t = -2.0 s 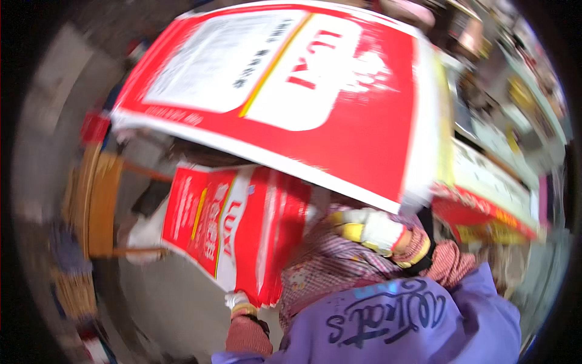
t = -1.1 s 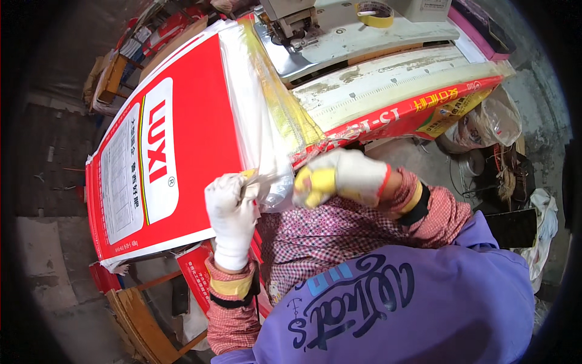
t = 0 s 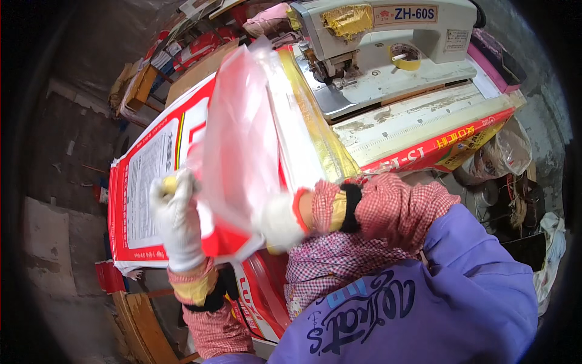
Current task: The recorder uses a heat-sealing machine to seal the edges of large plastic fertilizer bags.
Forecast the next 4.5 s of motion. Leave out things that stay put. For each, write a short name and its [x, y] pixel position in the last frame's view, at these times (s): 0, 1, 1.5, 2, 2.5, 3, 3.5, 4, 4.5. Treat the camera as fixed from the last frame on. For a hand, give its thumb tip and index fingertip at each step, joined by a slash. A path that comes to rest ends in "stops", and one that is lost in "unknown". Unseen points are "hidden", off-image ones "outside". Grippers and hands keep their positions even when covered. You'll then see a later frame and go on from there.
red and white LUXI fertilizer bag with clear liner: [191, 168] [218, 207] [215, 220] [202, 176] [220, 193] [232, 192] [265, 206] [284, 204] [278, 203]
left hand: [191, 180]/[186, 183] [275, 73]/[284, 50] [258, 71]/[258, 64] outside outside/[199, 0] outside/[206, 7] [280, 63]/[276, 62] [300, 79]/[303, 77] [297, 92]/[298, 90]
right hand: [274, 240]/[262, 235] [252, 152]/[243, 134] [249, 187]/[221, 166] [281, 293]/[271, 287] [359, 127]/[368, 99] [337, 164]/[333, 154] [355, 184]/[347, 179] [400, 199]/[399, 191] [405, 216]/[407, 218]

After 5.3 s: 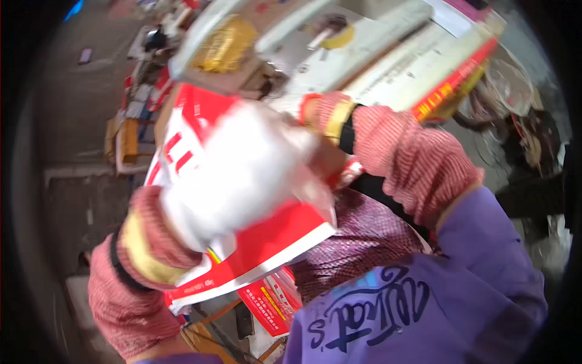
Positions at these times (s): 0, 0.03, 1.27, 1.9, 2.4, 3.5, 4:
red and white LUXI fertilizer bag with clear liner: [205, 146] [197, 150] [179, 166] [206, 153] [207, 210] [223, 207] [180, 159]
left hand: [308, 177]/[296, 160] [313, 202]/[306, 181] [303, 263]/[300, 258] [191, 208]/[174, 200] [239, 199]/[206, 178] [232, 154]/[240, 143] [292, 191]/[288, 188]
right hand: [285, 133]/[286, 129] [285, 133]/[287, 130] [286, 172]/[288, 164] [269, 178]/[269, 172] [268, 181]/[251, 179] [281, 158]/[281, 149] [270, 130]/[272, 125]

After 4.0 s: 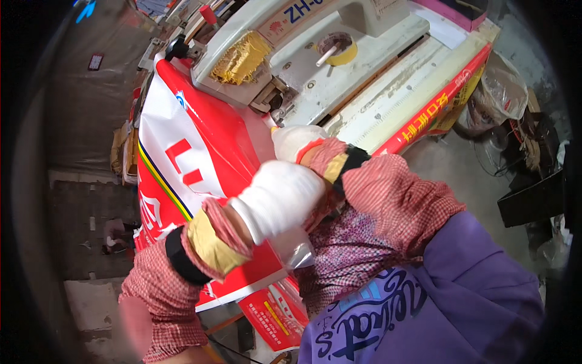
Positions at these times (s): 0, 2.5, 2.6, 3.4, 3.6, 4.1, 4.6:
red and white LUXI fertilizer bag with clear liner: [195, 168] [273, 328] [272, 327] [246, 329] stops
red and white LUXI fertilizer bag with clear liner: [246, 273] [246, 273] [246, 273] [246, 273] [246, 273] [187, 265] [188, 271]
left hand: [302, 203]/[299, 200] [336, 347]/[340, 348] [333, 346]/[337, 346] [260, 311]/[250, 311] [258, 273]/[241, 267] [283, 235]/[269, 226] [271, 235]/[266, 233]
right hand: [281, 145]/[282, 141] [279, 278]/[284, 279] [279, 277]/[285, 278] [290, 282]/[293, 283] [293, 282]/[294, 284] [296, 279]/[295, 282] [265, 197]/[275, 205]

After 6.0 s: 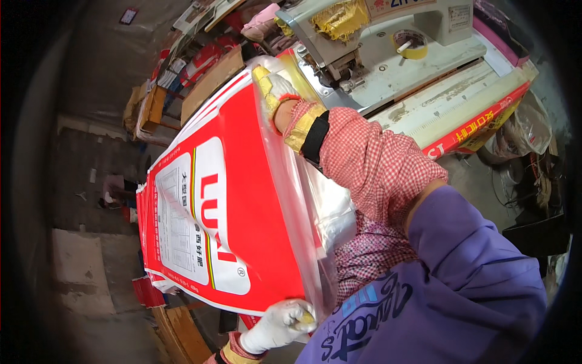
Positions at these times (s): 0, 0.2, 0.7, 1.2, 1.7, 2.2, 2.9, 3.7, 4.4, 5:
red and white LUXI fertilizer bag with clear liner: [223, 205] [218, 216] [220, 190] [247, 219] [241, 204] [246, 220] [276, 228] [290, 228] [253, 180] [235, 181]
left hand: [314, 325]/[308, 320] [304, 318]/[305, 310] [284, 145]/[282, 142] [231, 71]/[230, 70] [180, 17]/[166, 27] [192, 26]/[182, 31] [277, 70]/[275, 70] [306, 95]/[311, 94] [253, 45]/[257, 40] [376, 200]/[351, 174]
right hand: [246, 87]/[243, 88] [235, 136]/[238, 126] [254, 210]/[248, 190] [269, 241]/[253, 230] [332, 220]/[325, 206] [341, 170]/[339, 133] [371, 214]/[366, 204] [427, 227]/[427, 225] [339, 119]/[336, 114] [341, 124]/[335, 120]

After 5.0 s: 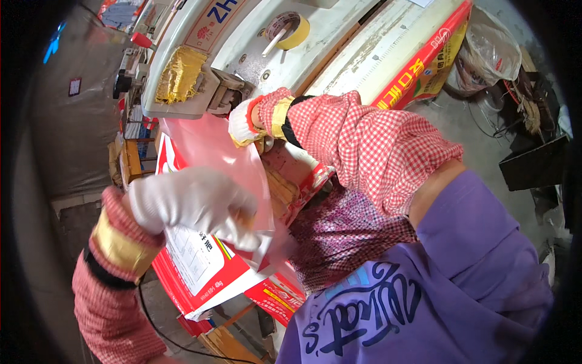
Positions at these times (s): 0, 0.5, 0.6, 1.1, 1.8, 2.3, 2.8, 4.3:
red and white LUXI fertilizer bag with clear liner: [209, 214] [206, 207] [203, 219] [208, 201] [199, 190] [198, 199] [195, 206] [192, 180]
left hand: [250, 250]/[242, 220] [240, 279]/[237, 264] [222, 291]/[210, 282] [328, 267]/[316, 261] [233, 238]/[213, 213] [253, 268]/[250, 259] [281, 272]/[271, 264] [259, 277]/[251, 257]
right hand: [257, 144]/[253, 140] [252, 158]/[254, 150] [252, 162]/[255, 154] [274, 181]/[273, 168] [251, 165]/[258, 161] [263, 158]/[267, 149] [260, 161]/[255, 151] [254, 170]/[254, 160]

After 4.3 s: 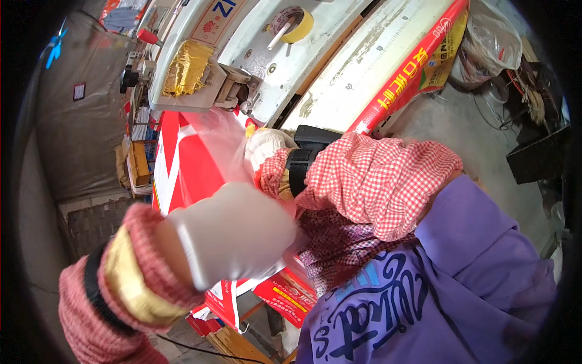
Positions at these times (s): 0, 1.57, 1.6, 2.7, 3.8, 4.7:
red and white LUXI fertilizer bag with clear liner: [200, 173] [205, 216] [206, 216] [199, 202] [199, 211] [199, 212]
left hand: [268, 267]/[260, 247] [252, 200]/[268, 187] [240, 185]/[253, 173] [253, 197]/[254, 192] [262, 161]/[261, 141] [269, 188]/[271, 155]
right hand: [262, 163]/[262, 154] [247, 157]/[252, 155] [250, 152]/[256, 149] [289, 192]/[296, 182] [285, 175]/[282, 179] [269, 153]/[280, 168]

